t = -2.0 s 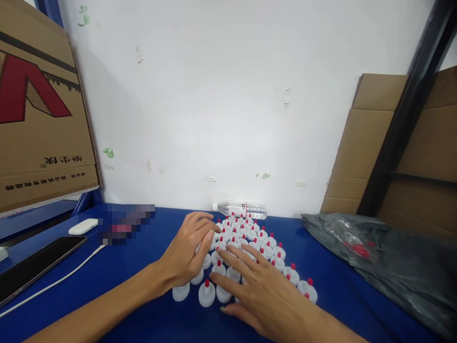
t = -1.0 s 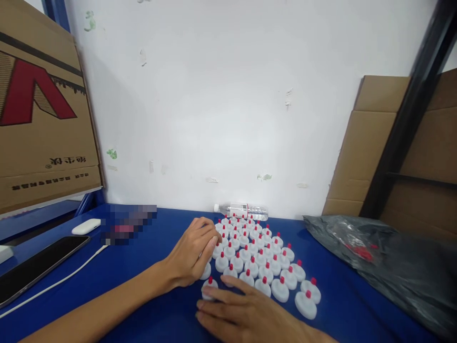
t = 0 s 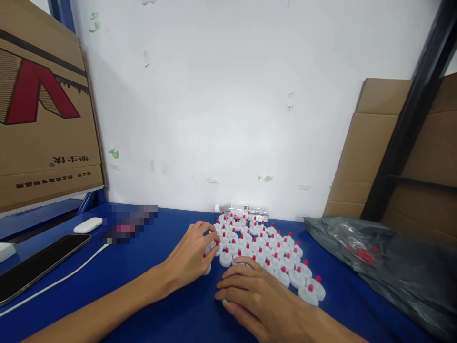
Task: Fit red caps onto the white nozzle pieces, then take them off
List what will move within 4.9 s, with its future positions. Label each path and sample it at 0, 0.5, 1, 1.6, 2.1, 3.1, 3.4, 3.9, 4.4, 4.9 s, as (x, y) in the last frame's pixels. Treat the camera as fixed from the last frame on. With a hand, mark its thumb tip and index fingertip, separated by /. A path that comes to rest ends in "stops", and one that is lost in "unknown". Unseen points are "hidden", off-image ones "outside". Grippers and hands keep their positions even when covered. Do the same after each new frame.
white nozzle piece: hidden (243, 273) (238, 285) (243, 274) (237, 295) (237, 291) stops
small red cap: hidden (230, 271) hidden hidden hidden hidden (218, 301) stops
left hand: (217, 244)/(221, 244) (232, 275)/(232, 276) (225, 283)/(222, 293) (221, 280)/(218, 283) (224, 305)/(214, 303) (232, 284)/(226, 283) (231, 277)/(224, 294) (233, 258)/(227, 294) (226, 284)/(219, 300) (235, 267)/(225, 305)
right hand: (227, 306)/(213, 303) (232, 292)/(232, 252) (228, 299)/(234, 291) (238, 279)/(235, 272) (238, 281)/(237, 287) (234, 299)/(236, 295) (243, 285)/(236, 295) (243, 282)/(228, 289) (242, 290)/(237, 299) (249, 280)/(241, 294)

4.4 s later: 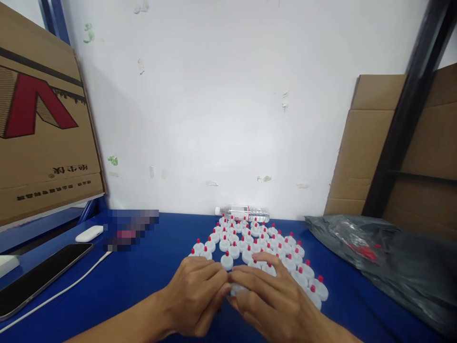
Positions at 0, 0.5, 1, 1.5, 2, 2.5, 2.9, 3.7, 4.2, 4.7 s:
white nozzle piece: (236, 289) (240, 282) (236, 289) (241, 276) (240, 282) (240, 275) (252, 266) (253, 292) stops
left hand: (225, 289)/(219, 305) (233, 271)/(224, 310) (227, 284)/(224, 297) (235, 269)/(221, 301) (230, 276)/(223, 299) (218, 258)/(209, 287) (223, 263)/(214, 280) (215, 274)/(224, 287) (214, 280)/(225, 295) (215, 287)/(220, 302)
right hand: (240, 295)/(236, 305) (247, 285)/(240, 299) (238, 294)/(238, 302) (247, 279)/(245, 296) (246, 285)/(243, 301) (252, 278)/(252, 294) (245, 269)/(238, 263) (249, 279)/(252, 284) (248, 267)/(251, 272) (252, 257)/(242, 254)

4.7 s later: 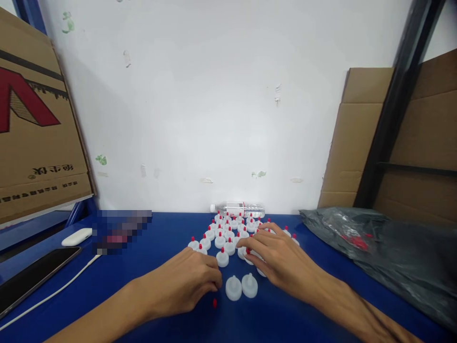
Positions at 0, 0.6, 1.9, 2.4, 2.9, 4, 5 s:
white nozzle piece: (243, 252) (233, 248) (258, 232) (244, 257) (244, 268) stops
white nozzle piece: (222, 258) (222, 258) (222, 258) (222, 258) (222, 258) (221, 262) (251, 243)
small red cap: hidden hidden hidden (214, 256) hidden (209, 293) (209, 293)
small red cap: (222, 250) (222, 250) (222, 250) (222, 250) (222, 250) (221, 254) (214, 254)
left hand: (211, 285)/(216, 299) (223, 273)/(225, 273) (205, 238)/(195, 264) (217, 258)/(224, 266) (205, 280)/(215, 292) (216, 256)/(220, 255) (217, 254)/(215, 264)
right hand: (248, 252)/(237, 250) (246, 261)/(228, 248) (260, 239)/(248, 239) (244, 255)/(243, 258) (243, 258)/(243, 262) (245, 253)/(244, 263) (251, 243)/(245, 240)

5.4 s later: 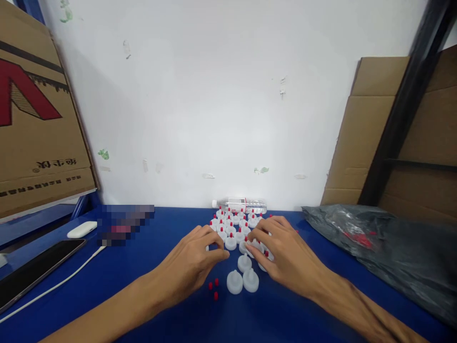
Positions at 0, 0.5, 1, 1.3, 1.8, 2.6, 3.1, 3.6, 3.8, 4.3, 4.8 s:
white nozzle piece: (246, 247) (238, 251) (232, 258) (232, 265) stops
white nozzle piece: hidden hidden hidden hidden hidden hidden (205, 263) (240, 262) (238, 268) (256, 237) (245, 257)
left hand: (215, 251)/(231, 259) (220, 251)/(231, 256) (217, 248)/(226, 253) (216, 258)/(231, 265) (224, 282)/(225, 291) (224, 279)/(220, 291) (210, 250)/(198, 255) (232, 265)/(229, 264) (232, 264)/(224, 265) (212, 236)/(204, 256) (212, 248)/(220, 253)
right hand: (249, 245)/(250, 246) (244, 254)/(238, 256) (245, 258)/(232, 264) (245, 259)/(231, 263) (242, 257)/(237, 259) (244, 252)/(237, 255) (244, 254)/(238, 256) (232, 283)/(227, 252) (235, 273)/(231, 261) (252, 238)/(248, 236) (241, 257)/(241, 257)

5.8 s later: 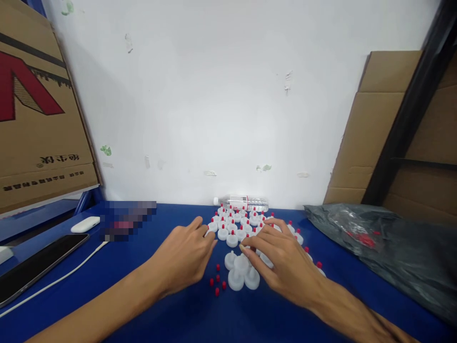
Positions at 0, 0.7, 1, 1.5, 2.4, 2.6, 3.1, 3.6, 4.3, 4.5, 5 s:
white nozzle piece: hidden (239, 262) (235, 262) (260, 230) (259, 264) (260, 264) (258, 266) hidden hidden hidden hidden
white nozzle piece: hidden hidden hidden hidden (203, 245) (203, 245) (204, 244) (225, 239) (237, 277) (235, 270) (238, 249)
small red cap: hidden (225, 255) hidden hidden (210, 273) stops
small red cap: hidden hidden hidden hidden (203, 237) (203, 237) (203, 237) (214, 235) (223, 270) hidden hidden
left hand: (212, 243)/(205, 249) (226, 258)/(224, 267) (226, 251)/(215, 276) (212, 237)/(195, 250) (200, 226)/(193, 234) (195, 232)/(186, 244) (197, 227)/(194, 241) (217, 239)/(214, 243) (226, 272)/(220, 282) (223, 266)/(215, 284) (230, 238)/(215, 269)
right hand: (247, 248)/(242, 251) (234, 277)/(230, 253) (238, 266)/(231, 255) (260, 227)/(257, 224) (260, 258)/(261, 263) (261, 256)/(261, 261) (262, 262)/(260, 267) (245, 262)/(236, 230) (233, 286)/(228, 273) (239, 272)/(229, 264) (254, 257)/(230, 249)

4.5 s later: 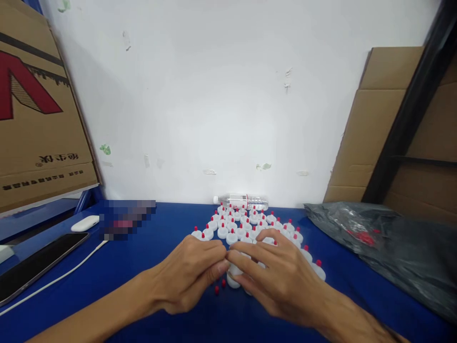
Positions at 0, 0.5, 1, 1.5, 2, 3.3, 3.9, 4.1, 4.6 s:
white nozzle piece: (235, 268) (238, 247) (240, 243) (246, 245) (229, 302) (231, 307) stops
white nozzle piece: hidden hidden hidden hidden hidden (204, 243) (243, 288) (243, 295) (239, 266)
small red cap: hidden hidden hidden (215, 244) (211, 259) (210, 260) hidden hidden hidden
small red cap: hidden hidden hidden hidden hidden (205, 234) (219, 263) (228, 280) hidden
left hand: (223, 265)/(215, 282) (230, 236)/(215, 267) (227, 235)/(216, 263) (216, 249)/(216, 251) (207, 256)/(213, 267) (208, 232)/(199, 240) (231, 276)/(221, 294) (234, 284)/(225, 299) (238, 249)/(222, 282)
right hand: (239, 271)/(228, 262) (253, 256)/(229, 247) (252, 248)/(232, 244) (247, 253)/(239, 247) (232, 311)/(223, 302) (240, 268)/(236, 275) (234, 294)/(233, 289) (234, 301)/(239, 302) (239, 272)/(232, 255)

